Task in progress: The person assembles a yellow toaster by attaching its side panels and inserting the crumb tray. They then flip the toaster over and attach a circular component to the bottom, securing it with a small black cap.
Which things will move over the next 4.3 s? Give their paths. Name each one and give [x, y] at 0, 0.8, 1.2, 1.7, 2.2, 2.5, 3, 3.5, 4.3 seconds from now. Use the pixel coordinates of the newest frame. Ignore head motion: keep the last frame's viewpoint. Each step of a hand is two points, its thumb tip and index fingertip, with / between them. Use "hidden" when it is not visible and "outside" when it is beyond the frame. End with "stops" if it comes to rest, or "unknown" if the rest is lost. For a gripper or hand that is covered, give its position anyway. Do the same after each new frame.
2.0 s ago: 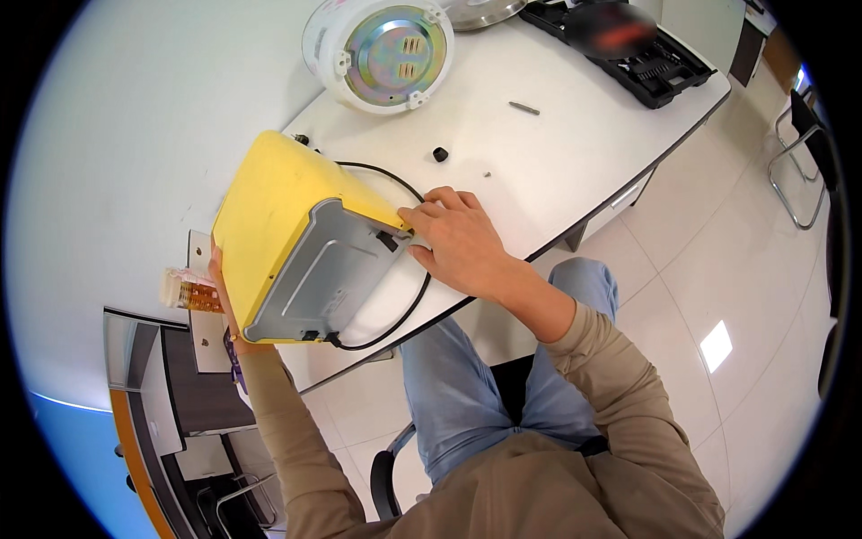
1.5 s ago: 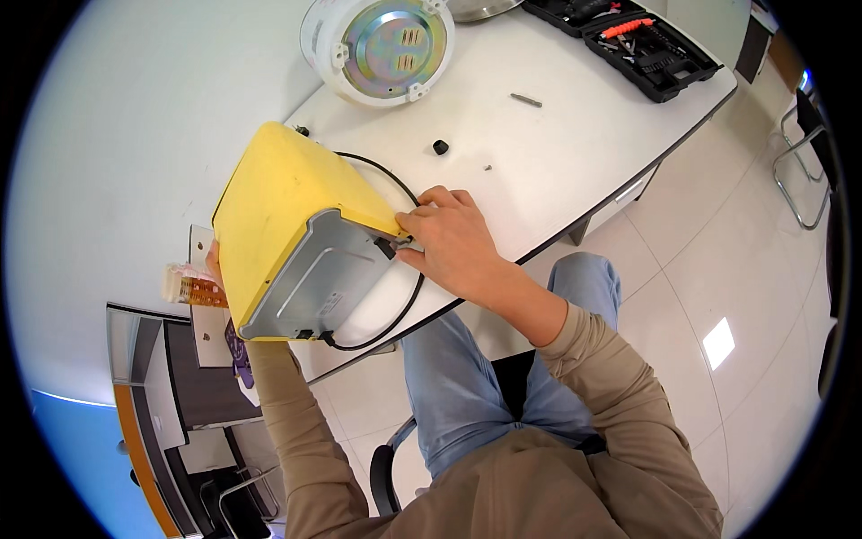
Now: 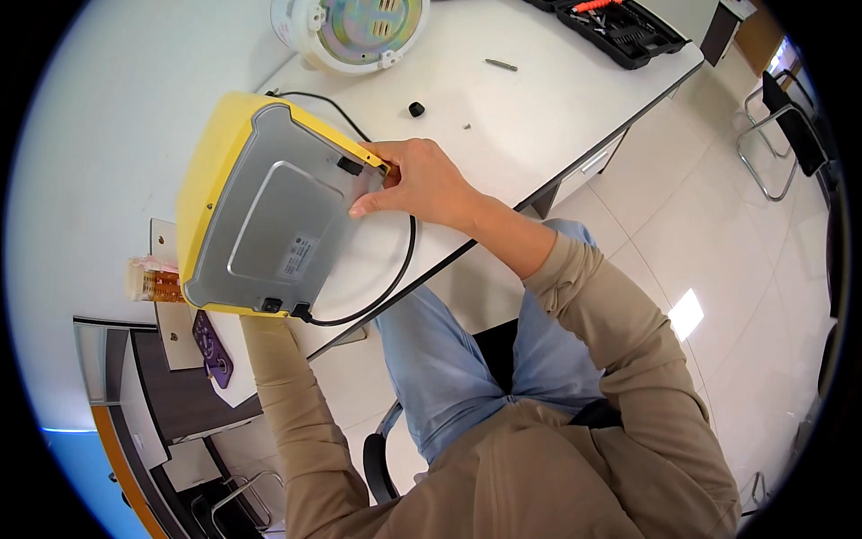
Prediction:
yellow toaster oven with black cord: [273, 209] [259, 194] [248, 196] [266, 198] [280, 197] [277, 203] [282, 203] [275, 215] [268, 220]
left hand: [228, 226]/[230, 206] [218, 218]/[224, 196] [218, 222]/[226, 197] [223, 226]/[231, 200] [195, 258]/[215, 230] [170, 228]/[197, 216] [196, 179]/[197, 162] [198, 157]/[196, 160] [188, 167]/[192, 167]
right hand: [356, 221]/[366, 156] [328, 178]/[344, 136] [317, 172]/[331, 136] [333, 164]/[350, 133] [358, 147]/[369, 126] [355, 152]/[365, 131] [353, 153]/[364, 134] [345, 161]/[364, 143] [342, 168]/[358, 141]

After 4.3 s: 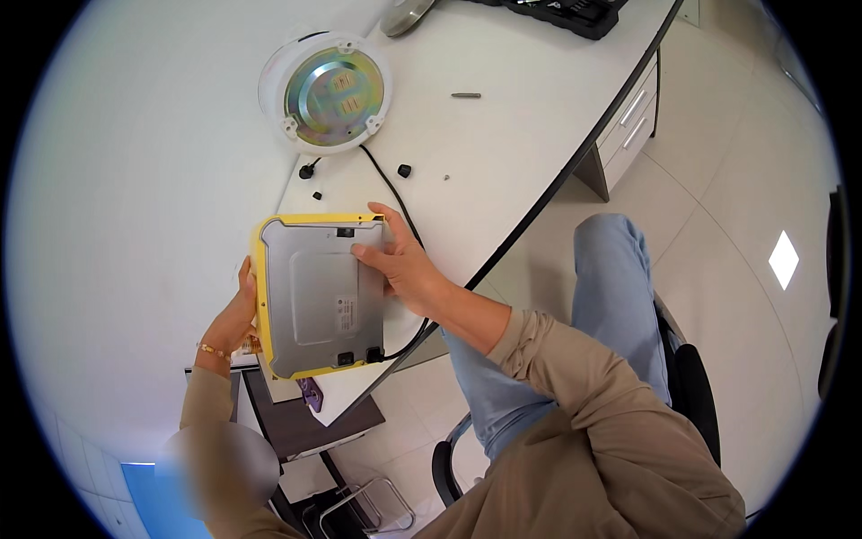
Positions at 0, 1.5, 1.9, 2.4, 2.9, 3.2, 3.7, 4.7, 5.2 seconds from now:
yellow toaster oven with black cord: [318, 292] [305, 294] [276, 290] [280, 298] [292, 299] [295, 306] [280, 304] [279, 298] [276, 298]
left hand: [246, 269]/[254, 257] [243, 291]/[268, 282] [230, 287]/[267, 270] [231, 292]/[269, 271] [234, 294]/[272, 270] [228, 287]/[266, 261] [201, 331]/[223, 289] [308, 290]/[261, 211] [301, 287]/[261, 214]
right hand: [354, 248]/[372, 208] [336, 263]/[359, 198] [263, 268]/[291, 185] [242, 275]/[270, 207] [253, 278]/[293, 214] [270, 290]/[302, 220] [268, 289]/[295, 225] [315, 266]/[277, 240] [318, 258]/[275, 225]

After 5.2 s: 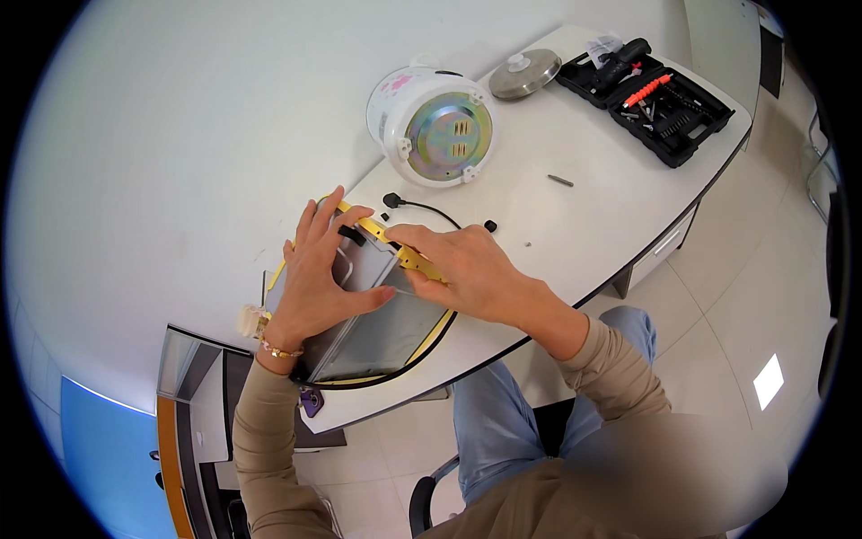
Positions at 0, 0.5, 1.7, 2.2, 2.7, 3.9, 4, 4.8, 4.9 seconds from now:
yellow toaster oven with black cord: [356, 296] [355, 296] [346, 294] [340, 294] [342, 293] [339, 290] [341, 290] [350, 286] [351, 287]
small silver screw: [528, 244] [528, 244] [528, 244] [528, 244] [528, 244] [501, 233] [467, 225] [402, 228] [399, 229]
left hand: [378, 295]/[365, 215] [390, 298]/[371, 218] [409, 288]/[375, 223] [414, 291]/[389, 218] [405, 297]/[383, 245] [418, 287]/[391, 245] [418, 287]/[392, 245] [429, 278]/[385, 202] [428, 278]/[385, 201]
right hand: [412, 274]/[390, 231] [419, 269]/[401, 223] [423, 300]/[400, 230] [426, 300]/[403, 235] [547, 217]/[538, 202] [508, 229]/[508, 229] [473, 220]/[473, 218] [413, 223]/[413, 223] [411, 223]/[410, 222]

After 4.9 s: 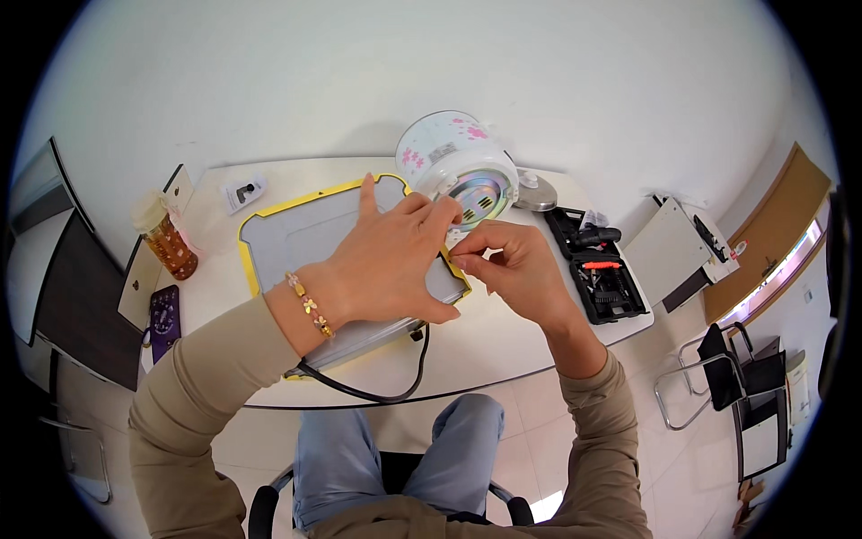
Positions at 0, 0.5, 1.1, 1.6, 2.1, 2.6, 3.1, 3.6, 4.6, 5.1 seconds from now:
left hand: [442, 310]/[446, 223] [448, 310]/[452, 225] [447, 308]/[451, 225] [446, 306]/[452, 225] [445, 307]/[453, 225] [446, 304]/[452, 226] [445, 307]/[451, 246] [446, 308]/[446, 250] stops
right hand: [459, 258]/[455, 256] [460, 261]/[460, 260] [459, 263]/[461, 261] [455, 260]/[462, 253] [454, 260]/[462, 260] [451, 245]/[456, 270] [456, 240]/[449, 263] [459, 241]/[452, 263] [478, 263]/[469, 250] [476, 280]/[456, 252]

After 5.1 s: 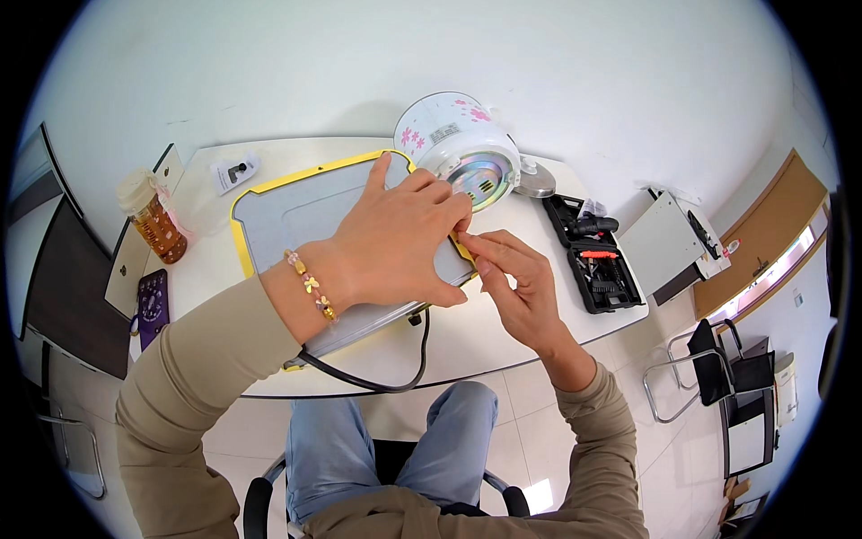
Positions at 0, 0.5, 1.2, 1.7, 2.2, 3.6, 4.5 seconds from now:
gray metal screwdriver bit: hidden [517, 272] [528, 232] [480, 237] [474, 238] [457, 226] hidden
left hand: [449, 295]/[447, 233] [446, 295]/[448, 237] [443, 297]/[444, 237] [446, 297]/[445, 238] [447, 299]/[448, 235] [448, 239]/[453, 228] [442, 234]/[448, 227]
right hand: [479, 264]/[461, 236] [528, 255]/[533, 246] [533, 244]/[532, 238] [496, 233]/[492, 233] [488, 234]/[486, 233] [469, 218]/[484, 225] [464, 217]/[479, 234]

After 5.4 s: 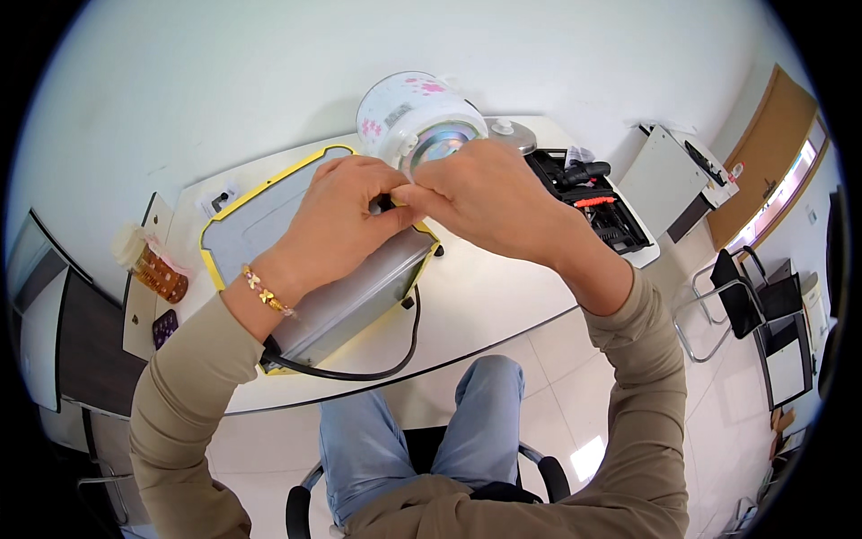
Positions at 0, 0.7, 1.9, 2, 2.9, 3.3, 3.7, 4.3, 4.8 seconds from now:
left hand: [405, 212]/[409, 203] [407, 209]/[405, 199] [379, 206]/[392, 183] [392, 212]/[399, 200] [398, 215]/[401, 197] [387, 202]/[399, 166] [355, 130]/[372, 111] [196, 142]/[210, 114] [235, 324]/[238, 287]
right hand: [411, 193]/[438, 206] [413, 188]/[435, 202] [405, 190]/[436, 202] [408, 191]/[438, 203] [409, 197]/[429, 206] [456, 125]/[468, 146] [510, 251]/[515, 252] [512, 271]/[515, 259] [456, 249]/[447, 226]

